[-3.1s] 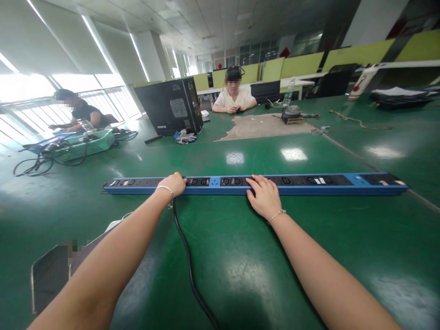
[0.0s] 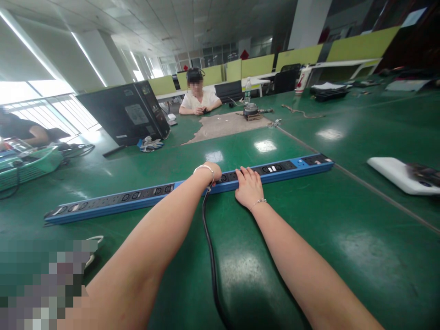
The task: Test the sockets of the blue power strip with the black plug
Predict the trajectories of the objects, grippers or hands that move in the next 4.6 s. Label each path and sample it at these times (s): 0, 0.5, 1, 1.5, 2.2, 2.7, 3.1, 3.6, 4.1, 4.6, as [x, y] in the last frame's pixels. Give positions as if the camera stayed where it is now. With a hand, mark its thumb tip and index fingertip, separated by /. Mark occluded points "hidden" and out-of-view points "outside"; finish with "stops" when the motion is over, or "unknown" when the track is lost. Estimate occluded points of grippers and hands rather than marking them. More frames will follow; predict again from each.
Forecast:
black plug with power cord: hidden [218, 177] [215, 179] [212, 180] [209, 180] [203, 161] [262, 169] [258, 172] [297, 155] [295, 164]

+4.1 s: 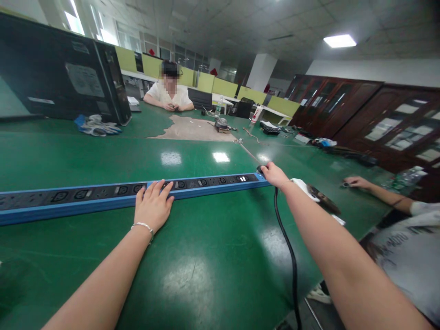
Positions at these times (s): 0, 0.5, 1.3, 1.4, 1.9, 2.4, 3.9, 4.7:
black plug with power cord: [261, 170] [257, 176] [268, 169] [266, 171] [263, 175] [263, 176] [256, 175] [234, 177]
right hand: [262, 166]/[263, 170] [255, 173]/[259, 174] [268, 166]/[270, 169] [266, 169]/[268, 171] [261, 174]/[264, 175] [262, 173]/[265, 174] [256, 172]/[259, 174] [233, 173]/[237, 177]

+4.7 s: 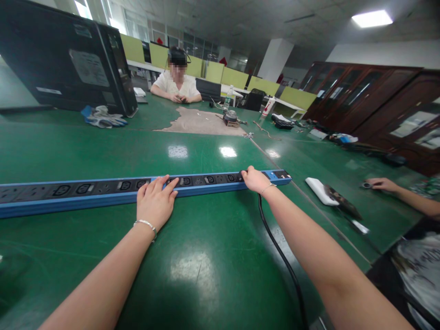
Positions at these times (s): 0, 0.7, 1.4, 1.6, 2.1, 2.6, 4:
black plug with power cord: [243, 175] [250, 164] [202, 174] [203, 174] [201, 177] [198, 177] hidden
left hand: [174, 191]/[177, 180] [174, 190]/[177, 180] [174, 191]/[175, 181] [174, 191]/[176, 181] [173, 191]/[176, 179] [171, 191]/[164, 176] [162, 191]/[148, 174]
right hand: [242, 171]/[246, 175] [250, 161]/[252, 166] [201, 173]/[205, 173] [201, 172]/[205, 172] [202, 172]/[205, 173] [197, 176]/[201, 175] unknown

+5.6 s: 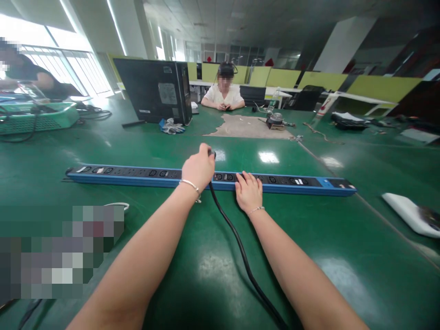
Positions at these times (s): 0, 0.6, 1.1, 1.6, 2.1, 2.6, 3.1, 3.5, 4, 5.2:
black plug with power cord: [211, 154] [173, 171] [172, 171] [172, 171] [172, 170] [171, 170] [168, 170] [166, 159] [205, 171] [231, 167]
left hand: [209, 159]/[205, 154] [173, 168]/[170, 167] [175, 171]/[171, 170] [175, 172]/[172, 170] [175, 171]/[172, 170] [174, 171]/[171, 170] [171, 170]/[168, 169] [169, 160]/[165, 159] [207, 171]/[203, 170] [232, 165]/[228, 164]
right hand: [237, 183]/[237, 175] [237, 183]/[236, 175] [237, 183]/[236, 176] [190, 266]/[201, 256] [211, 239]/[208, 252] [223, 190]/[224, 198] [235, 232]/[230, 225] [240, 230]/[237, 229] [240, 211]/[238, 214] [260, 197]/[258, 182]

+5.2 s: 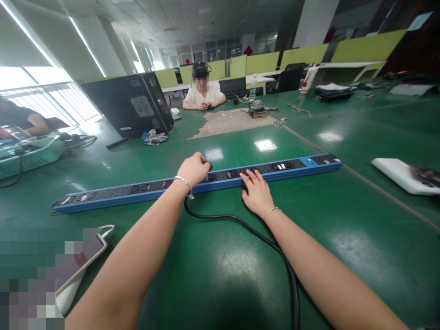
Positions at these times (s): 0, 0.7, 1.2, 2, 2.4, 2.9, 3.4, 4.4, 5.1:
black plug with power cord: [208, 166] [220, 171] [227, 174] [216, 174] [218, 174] [220, 176] [223, 174] [224, 123] [270, 161]
left hand: [207, 164]/[204, 164] [220, 168]/[218, 165] [226, 170]/[221, 166] [212, 184]/[207, 172] [214, 183]/[207, 172] stops
right hand: [245, 190]/[240, 175] [245, 189]/[240, 174] [244, 185]/[240, 175] [217, 172]/[219, 169] [217, 174]/[220, 169] [219, 174]/[223, 170] [220, 171]/[226, 169] [220, 120]/[235, 126] [268, 157]/[273, 158]

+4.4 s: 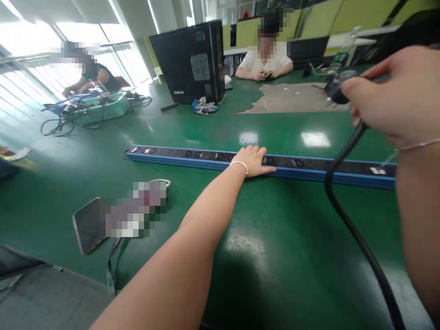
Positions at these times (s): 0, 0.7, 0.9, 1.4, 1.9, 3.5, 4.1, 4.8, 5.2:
black plug with power cord: [340, 88] [365, 159] [366, 161] [356, 166] [436, 132] hidden outside [437, 165] [420, 171]
right hand: [342, 81]/[353, 96] [367, 153]/[370, 157] [370, 156]/[372, 161] [353, 162]/[360, 162] [434, 130]/outside unknown

